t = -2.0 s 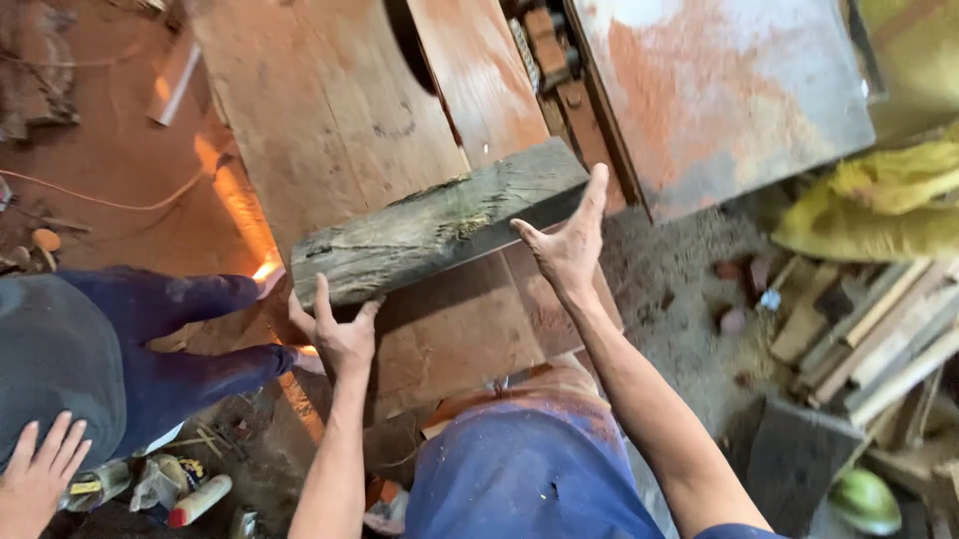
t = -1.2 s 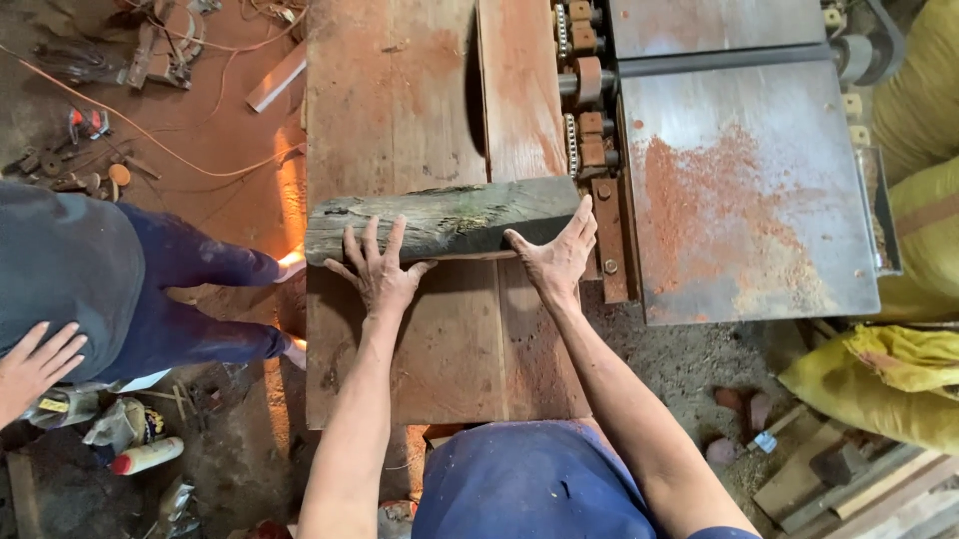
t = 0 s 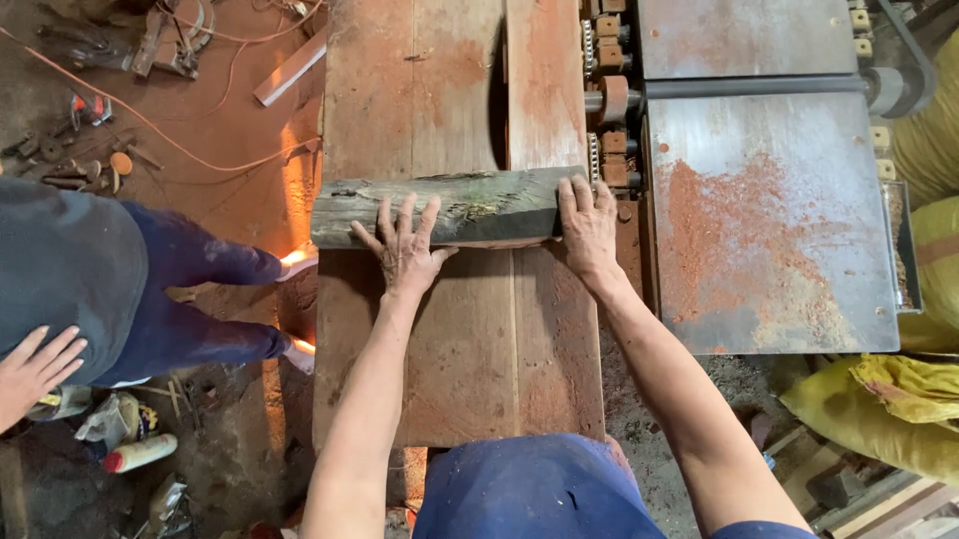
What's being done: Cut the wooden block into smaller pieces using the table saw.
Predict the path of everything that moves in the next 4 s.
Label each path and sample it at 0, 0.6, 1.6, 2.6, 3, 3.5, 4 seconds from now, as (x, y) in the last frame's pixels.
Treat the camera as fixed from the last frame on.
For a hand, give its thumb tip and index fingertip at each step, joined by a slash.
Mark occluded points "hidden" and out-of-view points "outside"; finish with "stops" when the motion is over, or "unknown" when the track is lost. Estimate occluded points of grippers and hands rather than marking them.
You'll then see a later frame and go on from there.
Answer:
long weathered wooden block: (447, 210) (447, 200) (451, 195) (446, 191) (444, 184) (444, 175) (446, 164)
left hand: (447, 254)/(437, 202) (442, 245)/(436, 197) (445, 242)/(437, 195) (448, 236)/(437, 190) (445, 227)/(437, 181) (448, 216)/(438, 173) (446, 207)/(437, 161)
right hand: (549, 246)/(562, 180) (553, 239)/(561, 178) (561, 233)/(581, 178) (561, 231)/(561, 175) (557, 227)/(560, 167) (557, 216)/(559, 156) (556, 208)/(558, 148)

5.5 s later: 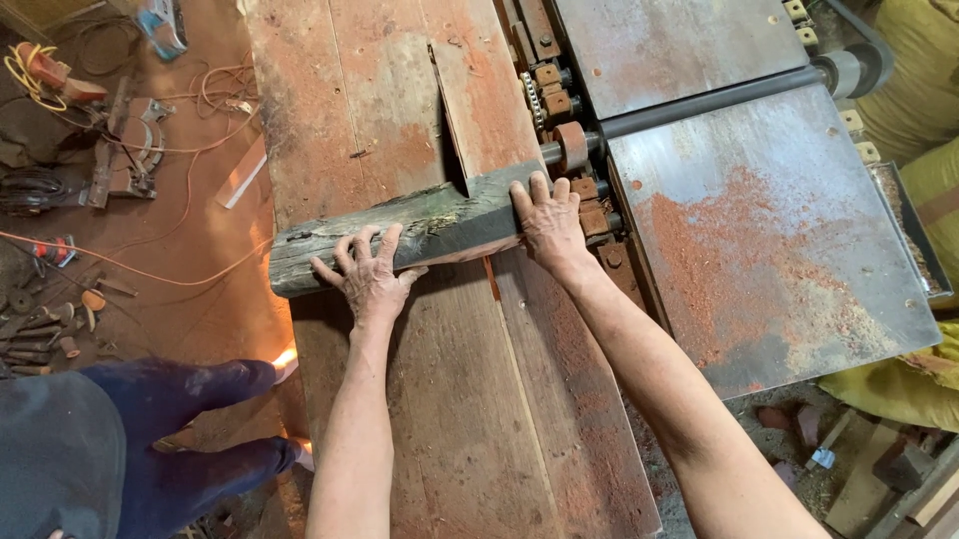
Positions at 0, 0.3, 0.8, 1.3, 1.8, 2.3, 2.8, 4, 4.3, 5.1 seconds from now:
long weathered wooden block: (405, 232) (404, 226) (403, 220) (401, 214) (373, 201) (368, 279) (419, 479) (473, 451) (508, 429) (504, 383)
short angled wooden block: hidden hidden hidden hidden (497, 154) (526, 233) (578, 404) (807, 304) stops
left hand: (417, 275)/(397, 230) (415, 272)/(397, 226) (415, 265)/(396, 218) (412, 257)/(394, 211) (408, 231)/(386, 189) (407, 317)/(382, 274) (459, 523)/(440, 480) (441, 520)/(410, 467) (452, 509)/(403, 459) (436, 457)/(399, 410)
right hand: (532, 245)/(519, 187) (530, 243)/(517, 183) (527, 236)/(516, 175) (525, 225)/(515, 168) (502, 189)/(511, 134) (558, 269)/(544, 220) (564, 482)/(663, 421) (758, 375)/(798, 333) (606, 456)/(606, 387) (614, 388)/(610, 375)

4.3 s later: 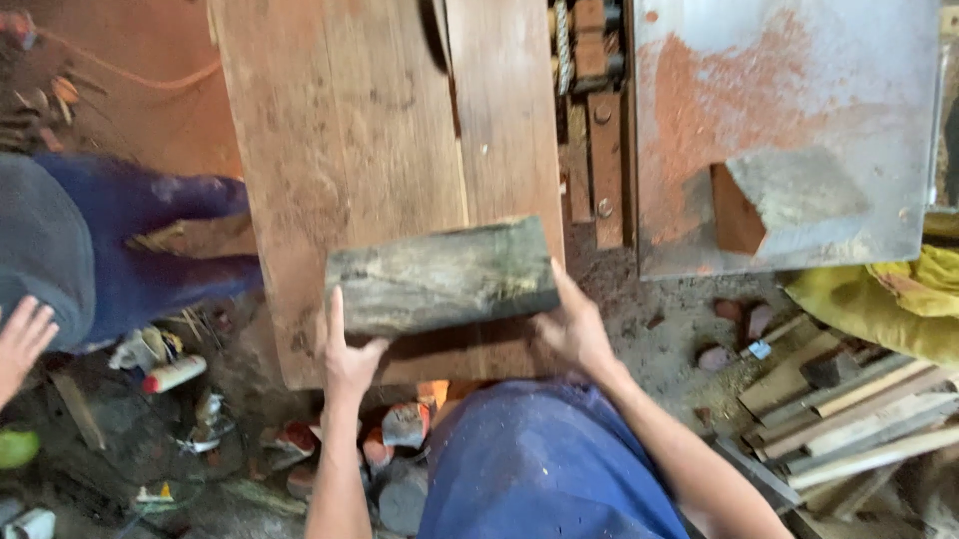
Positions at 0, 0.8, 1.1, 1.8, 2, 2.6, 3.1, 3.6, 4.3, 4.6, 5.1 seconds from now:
long weathered wooden block: (441, 279) (443, 234) (444, 246) (449, 237) (446, 234) (435, 160) (441, 176) (467, 270) (489, 253) (476, 264) (469, 272)
left hand: (383, 339)/(334, 290) (372, 293)/(334, 244) (374, 308)/(339, 260) (402, 305)/(360, 248) (408, 296)/(385, 248) (392, 220)/(368, 171) (414, 252)/(373, 205) (445, 260)/(446, 233) (458, 249)/(464, 231) (452, 251)/(459, 247) (460, 251)/(458, 229)
right hand: (530, 317)/(543, 254) (553, 256)/(551, 243) (560, 274)/(559, 263) (547, 288)/(581, 215) (544, 276)/(552, 211) (546, 203)/(561, 141) (534, 214)/(549, 156) (536, 227)/(559, 187) (548, 207)/(573, 183) (536, 219)/(534, 198) (536, 233)/(570, 189)

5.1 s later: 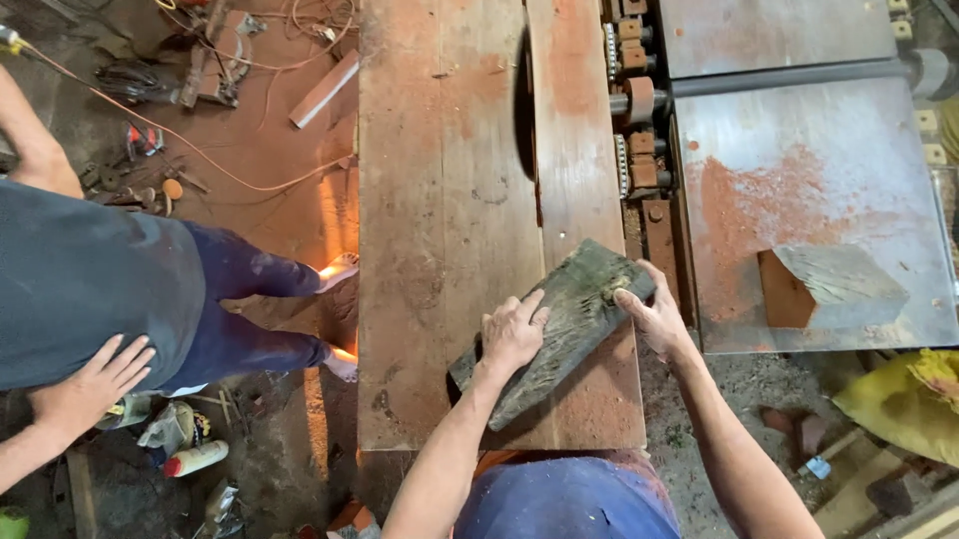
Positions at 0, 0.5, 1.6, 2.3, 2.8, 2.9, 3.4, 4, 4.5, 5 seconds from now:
long weathered wooden block: (554, 329) (582, 330) (582, 254) (585, 251) (585, 239) (585, 237) (584, 228) (582, 212) (581, 200) (579, 209)
left hand: (546, 311)/(541, 295) (553, 446)/(516, 363) (580, 364)/(565, 322) (580, 359)/(567, 317) (576, 353)/(566, 307) (573, 350)/(566, 305) (571, 339)/(565, 292) (569, 318)/(564, 273) (608, 331)/(600, 334) (601, 296)/(619, 317)
right hand: (622, 291)/(646, 259) (591, 309)/(638, 284) (595, 279)/(633, 235) (596, 273)/(633, 231) (596, 260)/(632, 219) (596, 257)/(631, 218) (590, 241)/(623, 206) (593, 218)/(624, 190) (596, 206)/(630, 177) (586, 219)/(622, 188)

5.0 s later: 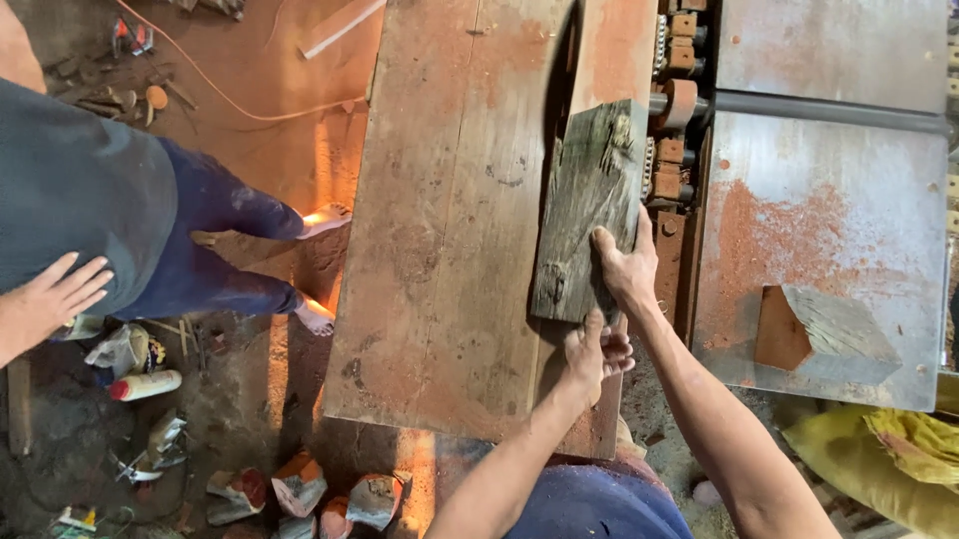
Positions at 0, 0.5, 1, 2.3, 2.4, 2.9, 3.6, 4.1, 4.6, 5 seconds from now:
long weathered wooden block: (589, 213) (593, 196) (588, 220) (593, 163) (594, 157) (598, 137) (602, 109) (604, 86) (603, 67) (608, 58)
left hand: (593, 307)/(606, 331) (593, 289)/(605, 314) (584, 317)/(596, 341) (592, 257)/(605, 282) (594, 252)/(605, 277) (593, 233)/(604, 258) (597, 200)/(608, 229) (596, 180)/(607, 209) (598, 161)/(607, 192) (599, 153)/(609, 183)
right hand: (595, 225)/(638, 200) (601, 210)/(641, 185) (597, 236)/(637, 213) (602, 172)/(641, 152) (602, 167)/(640, 147) (604, 144)/(644, 121) (606, 113)/(647, 90) (606, 93)/(644, 71) (612, 74)/(650, 55) (615, 63)/(651, 49)

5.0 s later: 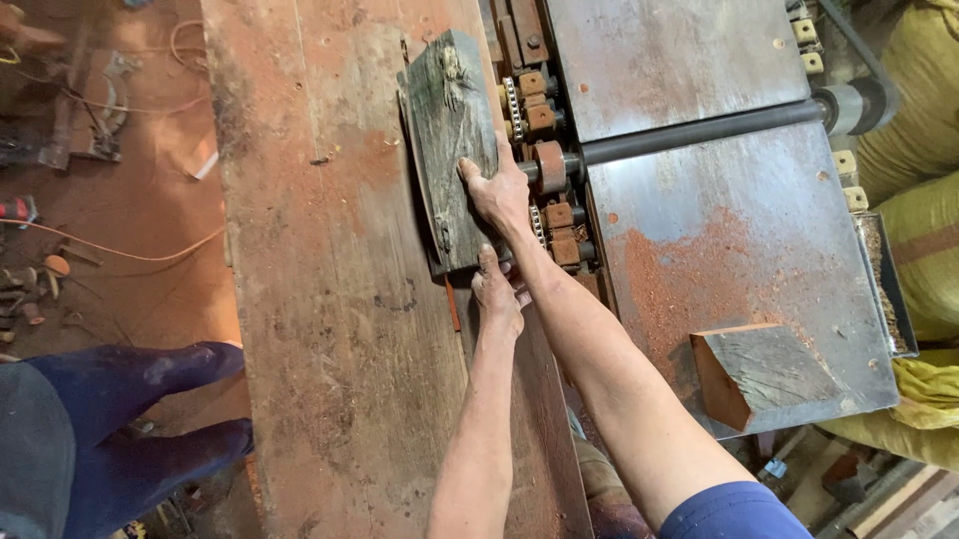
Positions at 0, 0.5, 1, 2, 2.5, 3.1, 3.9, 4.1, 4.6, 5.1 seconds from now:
long weathered wooden block: (456, 153) (504, 394) (546, 536) outside outside outside outside outside (449, 507) (443, 489)
left hand: (482, 246)/(505, 267) (530, 517)/(524, 524) outside outside outside outside outside outside outside outside/(312, 514)
right hand: (463, 159)/(496, 129) (518, 415)/(545, 363) outside/(586, 523) outside outside outside outside outside outside/(571, 488) (556, 516)/(543, 439)

